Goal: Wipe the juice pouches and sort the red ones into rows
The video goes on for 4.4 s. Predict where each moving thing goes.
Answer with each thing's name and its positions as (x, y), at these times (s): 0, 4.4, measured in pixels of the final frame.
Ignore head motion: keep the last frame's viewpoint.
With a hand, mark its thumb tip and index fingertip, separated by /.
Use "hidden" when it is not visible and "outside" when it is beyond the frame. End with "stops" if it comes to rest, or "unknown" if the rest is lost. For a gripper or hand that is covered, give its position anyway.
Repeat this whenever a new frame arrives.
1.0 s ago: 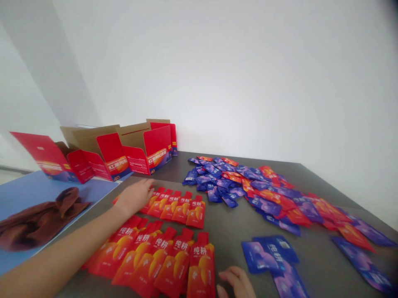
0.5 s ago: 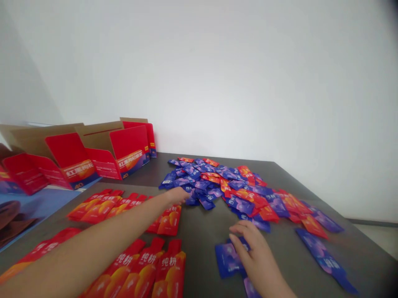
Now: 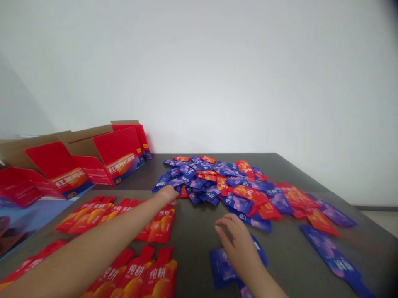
left hand: (183, 192)/(180, 193) (107, 206)/(109, 207)
right hand: (218, 227)/(215, 228) (118, 207)/(122, 208)

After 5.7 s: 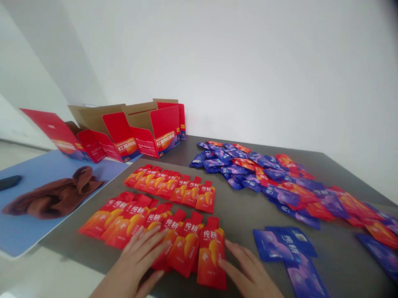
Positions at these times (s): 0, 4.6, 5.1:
right hand: (228, 297)/(217, 264) (322, 202)/(326, 202) unknown

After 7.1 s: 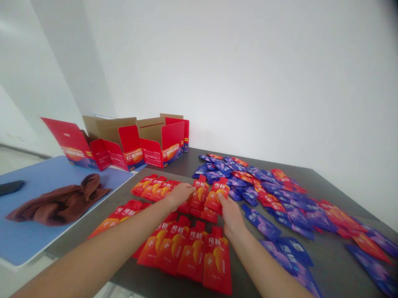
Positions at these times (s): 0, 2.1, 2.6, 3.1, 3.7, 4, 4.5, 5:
bunch of red juice pouches: (269, 199) (260, 191) (260, 184) (291, 199) (273, 229) (275, 257) (263, 275) (183, 272)
right hand: (217, 194)/(211, 194) (263, 202)/(262, 194) (264, 196)/(266, 191) (303, 181)/(294, 181) (280, 222)/(266, 200) (269, 228)/(261, 213) (266, 239)/(267, 213) (205, 265)/(207, 249)

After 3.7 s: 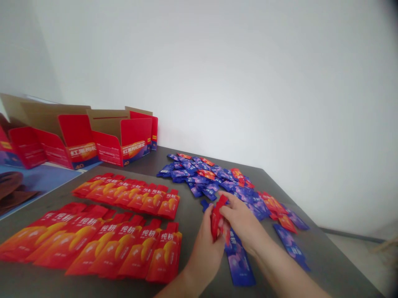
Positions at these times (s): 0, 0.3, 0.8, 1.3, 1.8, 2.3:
bunch of red juice pouches: (218, 219) (213, 242) (191, 259) (103, 274) (11, 284) (73, 251)
left hand: (223, 232)/(214, 206) (222, 240)/(213, 213) (202, 278)/(206, 243) (103, 273)/(113, 269) (55, 275)/(65, 267) (109, 232)/(128, 247)
right hand: (221, 211)/(216, 194) (209, 217)/(208, 206) (203, 226)/(211, 204) (148, 262)/(157, 247) (134, 264)/(153, 238) (96, 261)/(105, 268)

